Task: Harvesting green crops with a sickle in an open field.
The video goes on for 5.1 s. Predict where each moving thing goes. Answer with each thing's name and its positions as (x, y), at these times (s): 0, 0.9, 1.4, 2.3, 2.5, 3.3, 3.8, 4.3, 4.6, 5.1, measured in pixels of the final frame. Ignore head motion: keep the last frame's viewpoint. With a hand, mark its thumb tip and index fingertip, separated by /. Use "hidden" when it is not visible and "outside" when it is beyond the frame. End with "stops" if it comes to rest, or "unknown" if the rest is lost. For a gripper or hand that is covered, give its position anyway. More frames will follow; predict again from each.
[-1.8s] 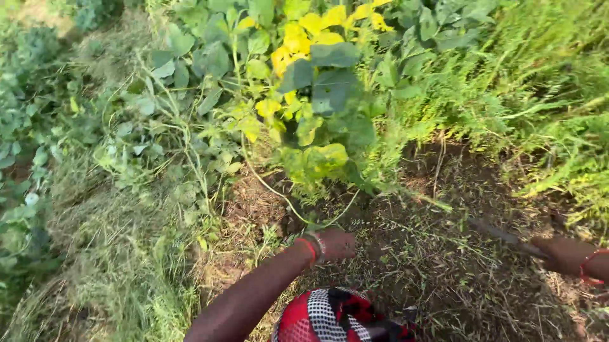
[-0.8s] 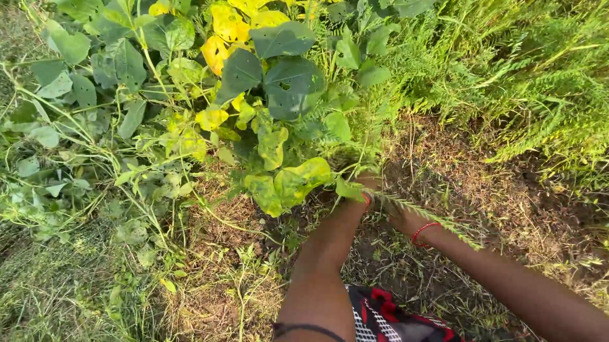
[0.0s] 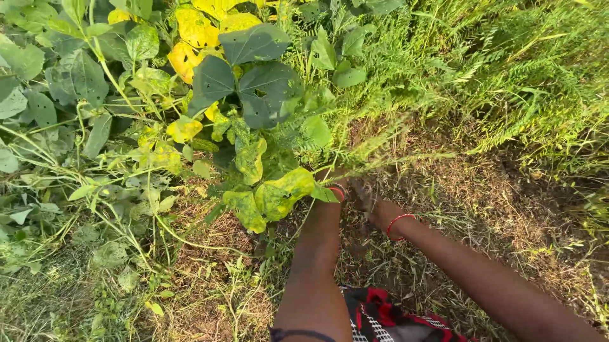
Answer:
curved metal sickle: (362, 195) (358, 189) (383, 209) (362, 213) (372, 185) (353, 182) (357, 196) (361, 209) (363, 218) (347, 216)
bunch of feathery green stalks: (362, 157) (314, 152) (295, 168) (294, 168) (293, 163) (296, 166) (310, 150) (310, 150) (299, 161) (279, 172)
left hand: (366, 180)/(357, 176) (339, 172)/(334, 170) (335, 160)/(321, 160) (345, 192)/(329, 184) (342, 195)/(329, 189) (339, 196)/(333, 193) (328, 166)/(317, 170) (335, 168)/(323, 174) (333, 192)/(320, 197) (313, 237)/(300, 240)
right hand: (368, 218)/(377, 208) (363, 216)/(368, 205) (389, 247)/(394, 231) (373, 245)/(368, 222) (378, 217)/(385, 200) (357, 189)/(354, 183) (339, 200)/(338, 184) (360, 200)/(361, 183) (385, 252)/(385, 234) (344, 224)/(345, 210)

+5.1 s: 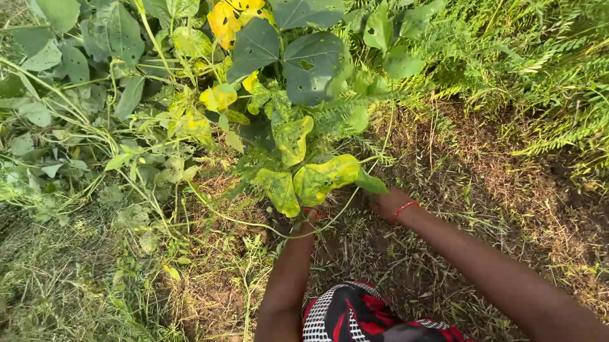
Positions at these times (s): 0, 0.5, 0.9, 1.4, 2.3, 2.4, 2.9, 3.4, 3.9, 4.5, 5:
curved metal sickle: (378, 201) (362, 197) (349, 195) (381, 218) (313, 222) (314, 216) (348, 225) (308, 192) (364, 213) (337, 186) (319, 176)
bunch of feathery green stalks: (309, 152) (280, 160) (267, 165) (292, 169) (246, 142) (236, 130) (235, 136) (283, 118) (270, 131) (315, 119) (293, 123)
left hand: (340, 220)/(326, 222) (349, 218)/(335, 219) (355, 201)/(342, 204) (320, 205)/(309, 211) (271, 185)/(265, 192) (277, 183)/(266, 191) (265, 168)/(256, 179) (299, 169)/(289, 173) (301, 170)/(288, 181) (328, 162)/(318, 168) (282, 153)/(269, 167)
right hand: (374, 209)/(376, 195) (354, 215)/(353, 203) (355, 213)/(353, 200) (389, 242)/(391, 219) (338, 256)/(337, 239) (331, 248)/(331, 232) (366, 264)/(368, 247) (311, 204)/(312, 191) (374, 251)/(381, 230) (341, 206)/(339, 187) (326, 201)/(330, 173)

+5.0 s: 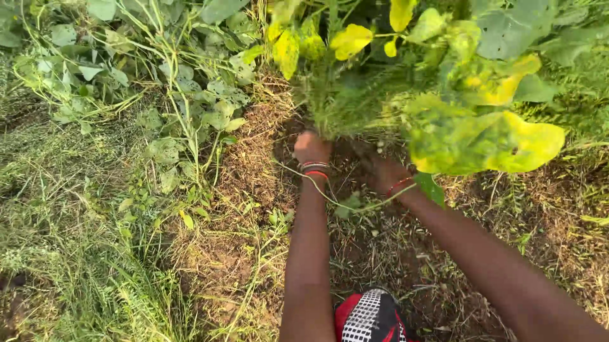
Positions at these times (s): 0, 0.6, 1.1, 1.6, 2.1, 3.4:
curved metal sickle: (362, 152) (367, 169) (365, 172) (443, 238) (428, 175) hidden
bunch of feathery green stalks: (343, 95) (341, 104) (353, 111) (481, 169) (381, 96) (374, 93)
left hand: (326, 124)/(312, 137) (326, 148)/(320, 147) (342, 152)/(335, 153) (449, 190)/(439, 182) (381, 131)/(357, 128) (382, 132)/(368, 129)
right hand: (365, 178)/(373, 151) (381, 205)/(371, 177) (388, 196)/(381, 181) (461, 278)/(461, 257) (423, 208)/(427, 197) (406, 183)/(405, 174)

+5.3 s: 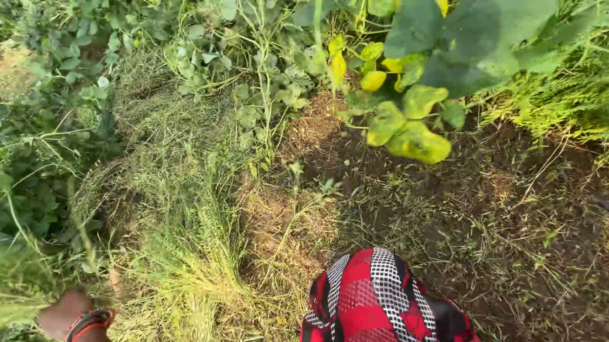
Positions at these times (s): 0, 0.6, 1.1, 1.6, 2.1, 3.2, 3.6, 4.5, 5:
left hand: (86, 289)/(87, 303) (239, 266)/(223, 276) outside outside (517, 296)/(515, 289) outside outside outside outside

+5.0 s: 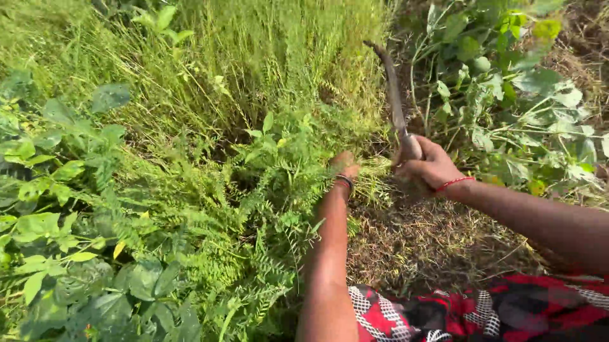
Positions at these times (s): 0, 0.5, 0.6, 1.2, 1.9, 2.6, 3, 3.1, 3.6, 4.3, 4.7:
curved metal sickle: (395, 100) (450, 208) (450, 229) (469, 259) (468, 233) (465, 227) (446, 219) (446, 220) (456, 225) (412, 203) (419, 266)
bunch of green grass and feathery stalks: hidden hidden hidden (430, 154) (430, 154) (424, 154) (426, 152) (427, 153) (381, 166) (361, 152) (346, 145)
left hand: (360, 158)/(360, 154) (365, 154)/(362, 143) (384, 151)/(377, 133) (431, 212)/(424, 210) (429, 206)/(427, 201) (441, 210)/(425, 182) (426, 180)/(424, 191) (426, 182)/(426, 191) (392, 219)/(382, 218) (396, 183)/(382, 185) (369, 173)/(360, 174)
right hand: (405, 166)/(400, 147) (462, 256)/(466, 240) (465, 274)/(471, 252) (475, 308)/(476, 292) (475, 277)/(478, 266) (477, 268)/(484, 260) (456, 253)/(462, 239) (452, 252)/(460, 242) (462, 273)/(468, 257) (417, 231)/(423, 221) (438, 299)/(435, 281)

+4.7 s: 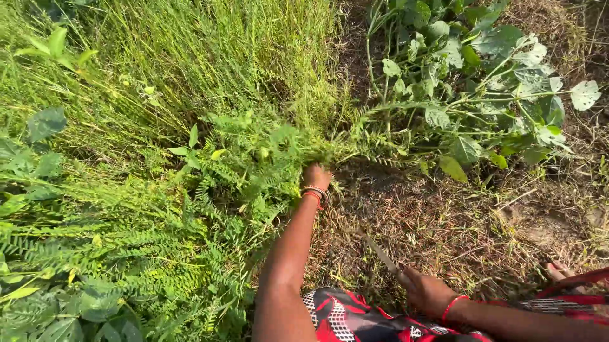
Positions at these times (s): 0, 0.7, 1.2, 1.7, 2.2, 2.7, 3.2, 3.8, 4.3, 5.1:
curved metal sickle: (383, 255) (393, 200) (383, 178) (382, 216) (368, 181) (374, 211) (356, 164) (370, 159) (338, 164) (356, 159)
bunch of green grass and feathery stalks: (304, 143) (305, 139) (330, 122) (314, 121) (323, 117) (296, 109) (327, 104) (300, 110) (314, 100) (297, 113)
left hand: (332, 167)/(324, 169) (355, 166)/(340, 173) (374, 155)/(366, 163) (349, 158)/(350, 156) (344, 163)/(348, 163) (318, 143)/(313, 159) (349, 141)/(341, 147) (329, 143)/(321, 158) (326, 136)/(319, 145) (319, 152)/(320, 151)
right hand: (403, 285)/(400, 267) (396, 237)/(395, 233) (383, 204)/(390, 196) (407, 257)/(406, 240) (374, 206)/(373, 189) (391, 246)/(390, 231) (360, 184)/(364, 170) (388, 204)/(381, 194) (344, 181)/(348, 165) (371, 187)/(377, 179)

